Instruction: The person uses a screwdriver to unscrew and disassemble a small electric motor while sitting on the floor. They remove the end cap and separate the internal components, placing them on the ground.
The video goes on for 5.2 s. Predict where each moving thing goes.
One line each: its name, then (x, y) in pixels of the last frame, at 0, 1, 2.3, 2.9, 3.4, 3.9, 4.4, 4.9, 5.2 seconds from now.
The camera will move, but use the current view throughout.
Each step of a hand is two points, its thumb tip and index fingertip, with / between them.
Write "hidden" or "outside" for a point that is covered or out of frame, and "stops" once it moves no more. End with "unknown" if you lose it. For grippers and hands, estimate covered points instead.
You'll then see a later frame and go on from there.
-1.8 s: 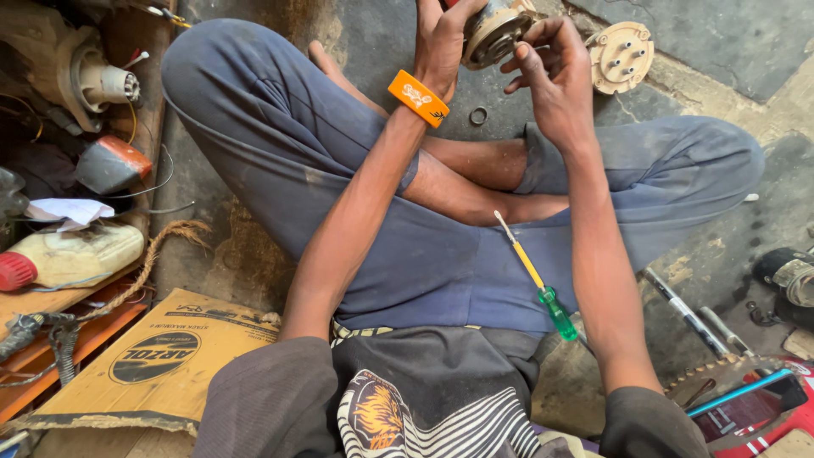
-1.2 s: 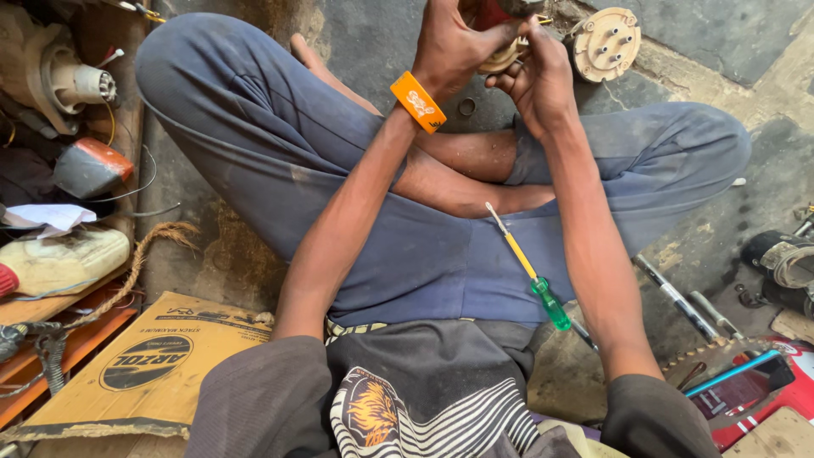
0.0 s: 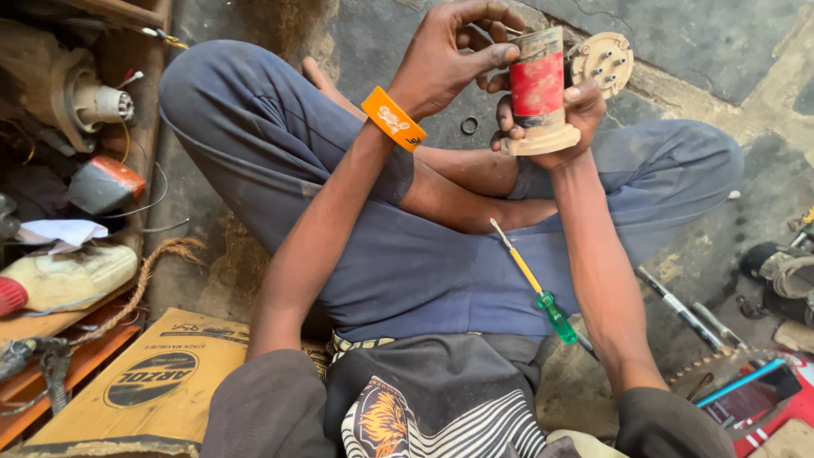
red cylindrical motor with beige flange: (539, 92) (517, 93) (530, 81) (515, 70) (516, 79) (526, 71) (488, 140) (513, 79) (550, 55)
strip of black tape: (539, 46) hidden (543, 37) (527, 41) (524, 45) (486, 14) (437, 34) (490, 21) (484, 2)
left hand: (517, 55)/(518, 29) (523, 50)/(514, 34) (514, 30)/(511, 31) (509, 26)/(501, 30) (507, 31)/(504, 34) outside outside outside outside
right hand: (574, 87)/(505, 68) (525, 91)/(501, 54) (553, 86)/(507, 54) (512, 79)/(519, 20) (498, 79)/(512, 28) (534, 70)/(509, 38) (491, 158)/(463, 112) (510, 76)/(503, 47) (558, 43)/(543, 26)

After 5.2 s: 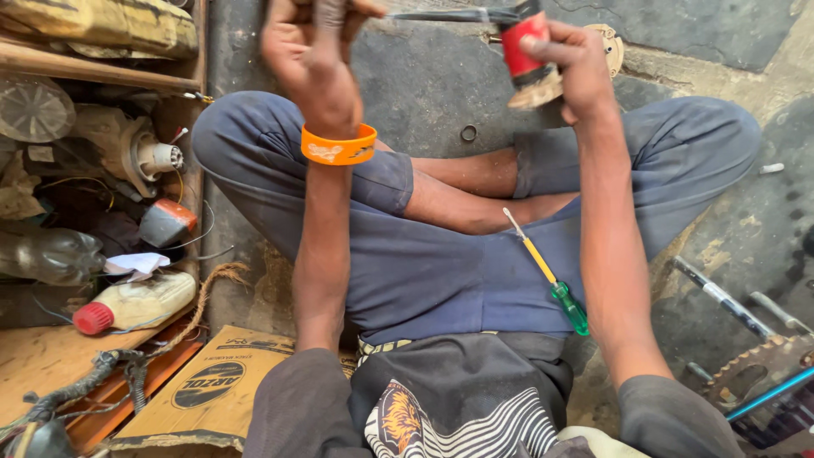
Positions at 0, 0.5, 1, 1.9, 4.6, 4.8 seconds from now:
red cylindrical motor with beige flange: (529, 53) (549, 83) (515, 95) (491, 107) (508, 58) (524, 53)
strip of black tape: (439, 15) (475, 79) (479, 79) (427, 44) hidden hidden
left hand: outside outside/(385, 2) (468, 87)/(463, 65) (345, 18)/(333, 28) (443, 21)/(436, 22) (486, 58)/(481, 52)
right hand: (533, 40)/(520, 29) (572, 82)/(531, 71) (525, 91)/(495, 84) (493, 92)/(474, 99) (514, 45)/(495, 43) (532, 37)/(514, 29)

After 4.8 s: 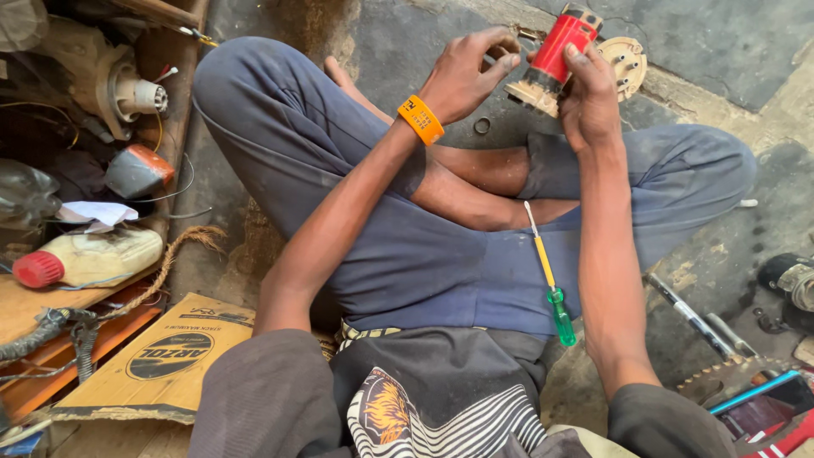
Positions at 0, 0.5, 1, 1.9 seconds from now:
red cylindrical motor with beige flange: (558, 57) (567, 71) (552, 60) (504, 116)
left hand: (517, 56)/(512, 49) (546, 102)/(535, 89) (519, 57)/(511, 38) (496, 43)/(491, 54)
right hand: (570, 42)/(551, 32) (615, 49)/(586, 20) (592, 35)/(584, 23) (498, 116)/(493, 115)

